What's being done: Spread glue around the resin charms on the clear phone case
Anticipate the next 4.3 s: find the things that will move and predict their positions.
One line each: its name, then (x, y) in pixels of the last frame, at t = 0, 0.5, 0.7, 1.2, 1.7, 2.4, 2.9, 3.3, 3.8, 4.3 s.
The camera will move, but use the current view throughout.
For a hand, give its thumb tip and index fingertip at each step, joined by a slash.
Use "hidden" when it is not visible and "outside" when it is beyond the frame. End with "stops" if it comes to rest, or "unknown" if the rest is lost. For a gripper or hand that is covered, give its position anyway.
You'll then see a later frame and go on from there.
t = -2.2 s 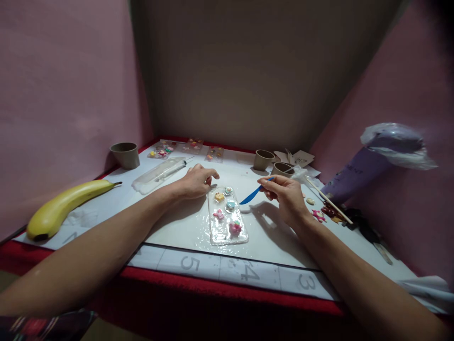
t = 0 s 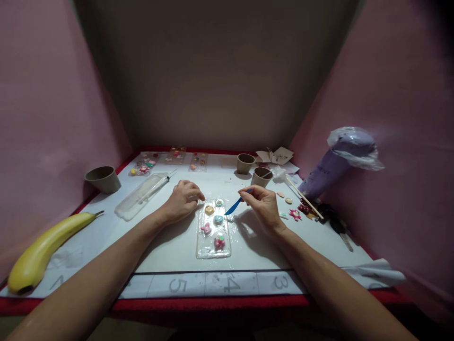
blue plastic spatula: (236, 204) (237, 203) (237, 203) (237, 204) (237, 203) (238, 205) (239, 203) (237, 209) (236, 219) (237, 226)
left hand: (195, 202)/(204, 203) (196, 201)/(205, 202) (198, 200)/(205, 202) (197, 199)/(206, 201) (198, 197)/(207, 199) (188, 186)/(195, 182) stops
right hand: (241, 193)/(240, 196) (241, 192)/(239, 194) (241, 191)/(239, 194) (242, 192)/(239, 195) (242, 191)/(240, 194) (243, 191)/(241, 195) (243, 191)/(241, 194) (239, 198)/(238, 200) (235, 206)/(236, 209) (236, 213)/(235, 215)

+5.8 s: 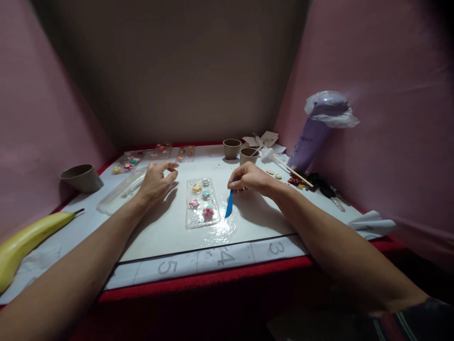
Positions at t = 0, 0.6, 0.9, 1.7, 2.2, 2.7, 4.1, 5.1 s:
blue plastic spatula: (231, 200) (231, 184) (242, 192) (243, 214) (228, 242) (241, 216) (235, 223) (236, 225)
left hand: (175, 172)/(178, 169) (175, 172)/(179, 169) (175, 172)/(179, 169) (177, 174)/(182, 172) (178, 175)/(183, 173) stops
right hand: (231, 187)/(230, 188) (235, 176)/(234, 177) (248, 182)/(246, 183) (258, 212)/(254, 217) (244, 241)/(239, 248) (252, 217)/(249, 224) (259, 231)/(256, 239) (252, 232)/(254, 242)

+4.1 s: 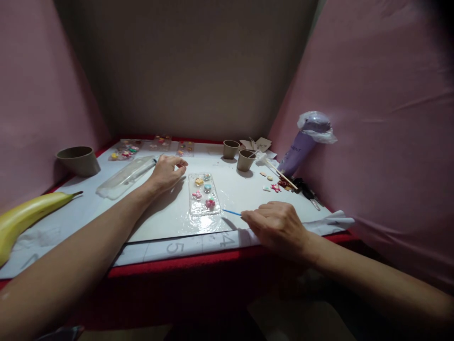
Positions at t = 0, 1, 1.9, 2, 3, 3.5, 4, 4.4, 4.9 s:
blue plastic spatula: (236, 213) (236, 215) (217, 229) (223, 227) (204, 239) (225, 227) (235, 213) (234, 189) (218, 173)
right hand: (256, 219)/(252, 227) (250, 221)/(251, 229) (230, 236)/(231, 247) (236, 233)/(237, 244) (221, 248)/(219, 258) (240, 234)/(240, 243) (253, 219)/(252, 227) (247, 195)/(245, 200) (223, 170)/(225, 181)

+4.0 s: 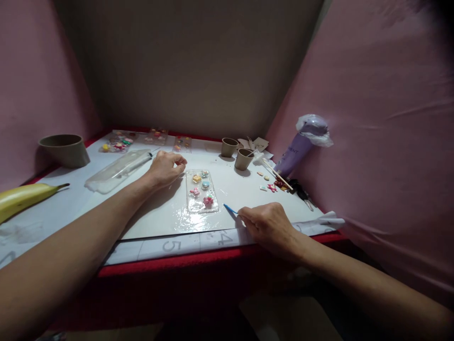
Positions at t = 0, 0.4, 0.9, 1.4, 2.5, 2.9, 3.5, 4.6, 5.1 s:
blue plastic spatula: (233, 211) (233, 187) (217, 170) (219, 170) (221, 182) (219, 189) (219, 190) (222, 191) (221, 193)
right hand: (251, 218)/(250, 226) (245, 194)/(243, 199) (222, 167)/(224, 179) (225, 173)/(223, 177) (227, 176)/(229, 179) (225, 181)/(228, 185) (225, 182)/(228, 186) (227, 181)/(229, 184) (230, 184)/(231, 189)

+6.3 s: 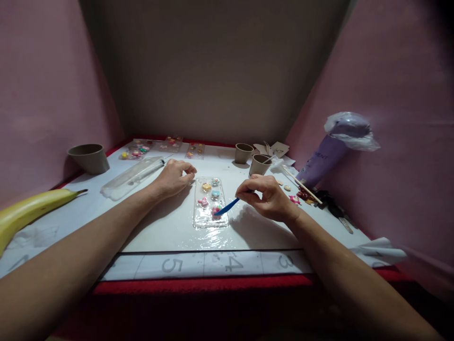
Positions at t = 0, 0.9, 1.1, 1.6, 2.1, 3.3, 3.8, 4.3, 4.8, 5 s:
blue plastic spatula: (231, 205) (233, 200) (229, 183) (231, 175) (227, 182) (226, 177) (230, 180) stops
left hand: (193, 174)/(195, 176) (192, 174)/(196, 174) (193, 174)/(196, 174) (194, 175)/(196, 174) (196, 176)/(198, 176) (195, 175)/(196, 175) (194, 179)/(202, 179) (198, 183)/(202, 188) (204, 188)/(209, 191) (204, 189)/(209, 192)
right hand: (240, 194)/(239, 200) (243, 187)/(245, 194) (244, 177)/(242, 183) (245, 173)/(239, 174) (240, 179)/(233, 179) (236, 172)/(232, 173) (244, 172)/(239, 175) stops

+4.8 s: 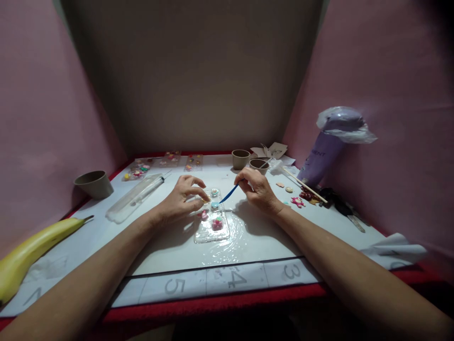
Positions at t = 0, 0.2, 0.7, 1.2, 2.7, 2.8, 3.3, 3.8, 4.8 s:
blue plastic spatula: (230, 193) (230, 193) (230, 193) (230, 193) (230, 194) (230, 194) (230, 193) (229, 194) (227, 179)
left hand: (202, 202)/(209, 204) (203, 203)/(208, 205) (204, 203)/(209, 208) (205, 204)/(209, 208) (205, 205)/(210, 205) (205, 206)/(210, 206) (207, 203)/(209, 205) (206, 201)/(207, 203) (195, 189)/(200, 187)
right hand: (241, 182)/(237, 187) (240, 181)/(236, 187) (242, 182)/(237, 187) (242, 182)/(236, 188) (242, 183)/(236, 187) (242, 183)/(236, 187) (243, 182)/(237, 187) (241, 182)/(236, 188) (238, 177)/(235, 177)

